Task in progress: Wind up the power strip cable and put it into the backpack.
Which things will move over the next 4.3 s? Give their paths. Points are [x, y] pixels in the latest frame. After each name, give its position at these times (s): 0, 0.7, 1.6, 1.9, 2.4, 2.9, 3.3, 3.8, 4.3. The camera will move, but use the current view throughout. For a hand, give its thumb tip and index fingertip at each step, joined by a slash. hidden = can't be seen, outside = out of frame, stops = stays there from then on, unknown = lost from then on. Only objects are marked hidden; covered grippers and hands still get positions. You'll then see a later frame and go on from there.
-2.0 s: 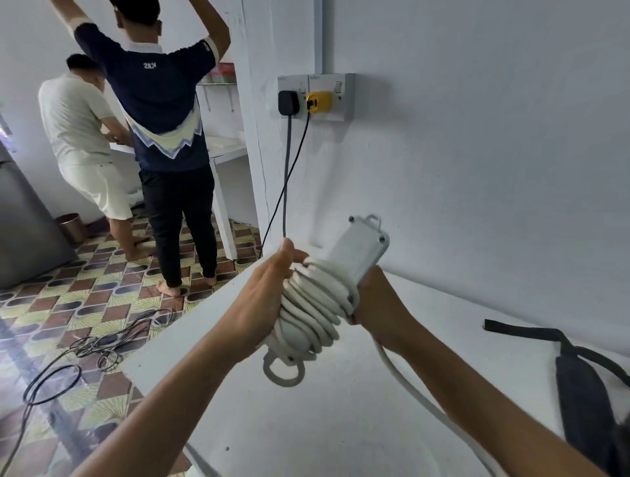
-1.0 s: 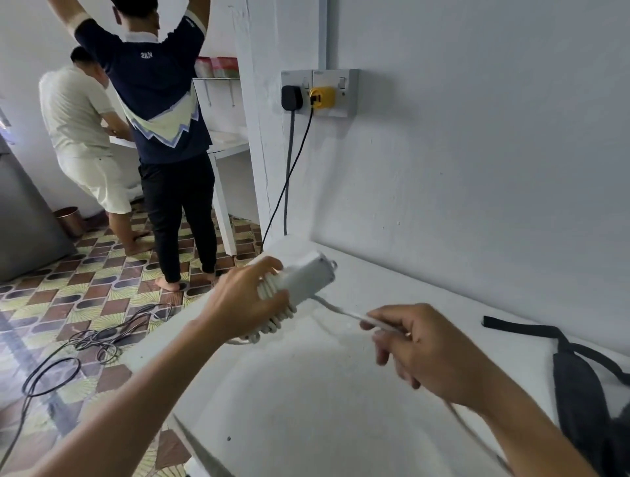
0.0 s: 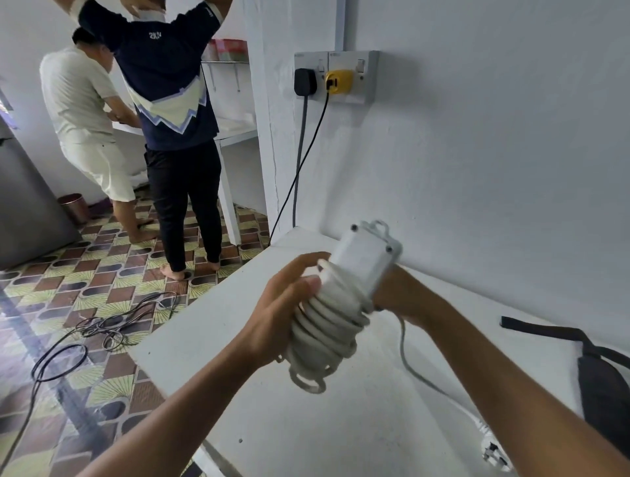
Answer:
white power strip with cable: [337, 300] [283, 291] [302, 272] [289, 270] [298, 302] [353, 320] outside hidden hidden
black backpack: [606, 398] [606, 398] [606, 398] [606, 398] [606, 398] [606, 398] [606, 398] [606, 398] outside
left hand: [320, 278]/[342, 263] [288, 262]/[282, 278] [285, 241]/[307, 262] [281, 245]/[298, 262] [295, 278]/[308, 289] [339, 304]/[370, 319] [603, 431]/outside outside outside
right hand: [347, 282]/[368, 292] [366, 331]/[356, 335] [332, 282]/[313, 288] [307, 306]/[297, 299] [306, 269]/[316, 280] [323, 317]/[365, 281] [618, 475]/outside unknown

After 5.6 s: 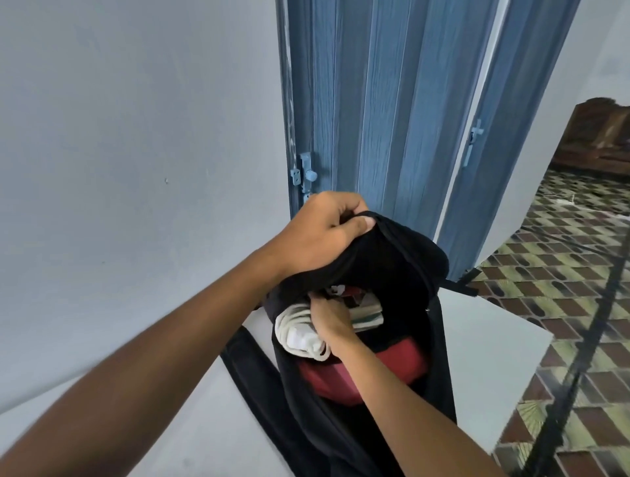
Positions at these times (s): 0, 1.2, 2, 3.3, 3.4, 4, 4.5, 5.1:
white power strip with cable: [303, 329] [275, 334] hidden hidden hidden hidden hidden hidden
black backpack: [369, 339] [354, 361] [353, 363] [337, 343] [339, 343] [334, 355] [336, 356] [340, 346]
left hand: [369, 217]/[361, 230] [349, 296]/[346, 306] [382, 396]/[388, 388] [331, 425]/[310, 454] [321, 451]/outside [324, 474]/outside [288, 454]/[280, 463] [287, 471]/outside
right hand: [310, 289]/[311, 301] [280, 342]/[285, 331] [440, 359]/[420, 334] [318, 471]/outside outside outside/[332, 472] [353, 461]/[340, 456] [306, 474]/[301, 451]

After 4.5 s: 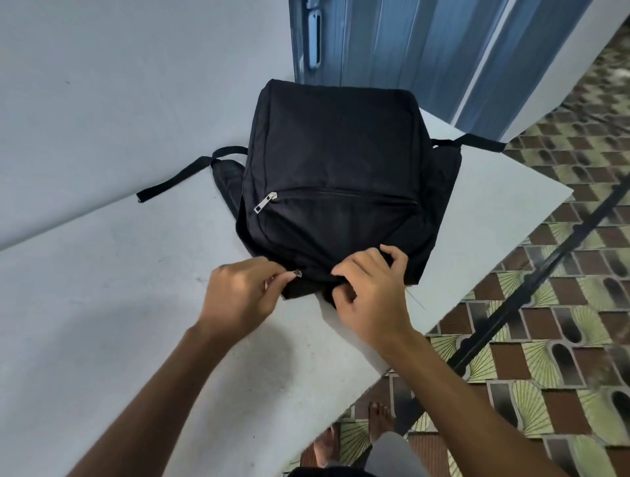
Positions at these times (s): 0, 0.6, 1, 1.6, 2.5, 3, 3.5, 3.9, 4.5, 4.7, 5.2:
black backpack: [342, 189] [346, 184] [341, 185] [341, 186] [344, 189] [349, 185] [289, 216] [275, 256] [242, 270] [244, 265] outside
left hand: [292, 269]/[284, 278] [290, 280]/[283, 293] [232, 233]/[224, 245] [238, 180]/[236, 170] [266, 204]/[240, 207] [264, 204]/[261, 188] [55, 172]/[66, 169] [206, 320]/[158, 336] [118, 265]/[127, 295] [119, 270]/[122, 269] outside
right hand: [352, 278]/[340, 274] [309, 287]/[304, 269] [320, 284]/[312, 276] [282, 269]/[303, 267] [372, 198]/[396, 158] [366, 171]/[397, 178] [166, 241]/[151, 249] [211, 164]/[234, 155] [259, 173]/[279, 195] [268, 179]/[276, 188] [165, 35]/[166, 0]

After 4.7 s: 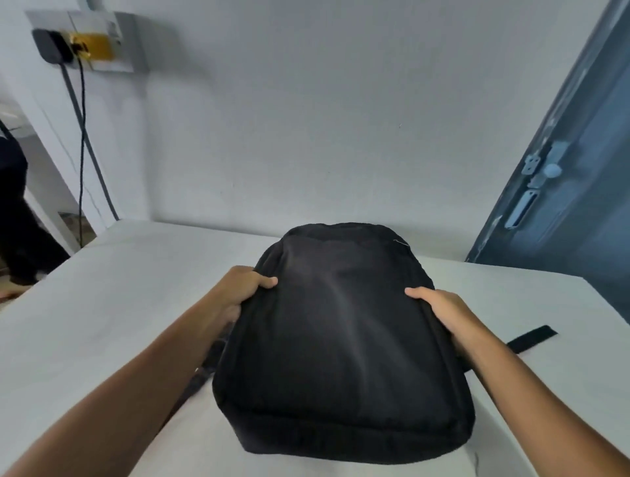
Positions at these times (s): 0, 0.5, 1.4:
black backpack: [345, 339] [323, 148] [317, 178]
left hand: [278, 285]/[278, 285] [244, 168]/[243, 150] [263, 198]/[253, 198]
right hand: [405, 292]/[407, 301] [396, 182]/[410, 166] [365, 203]/[372, 186]

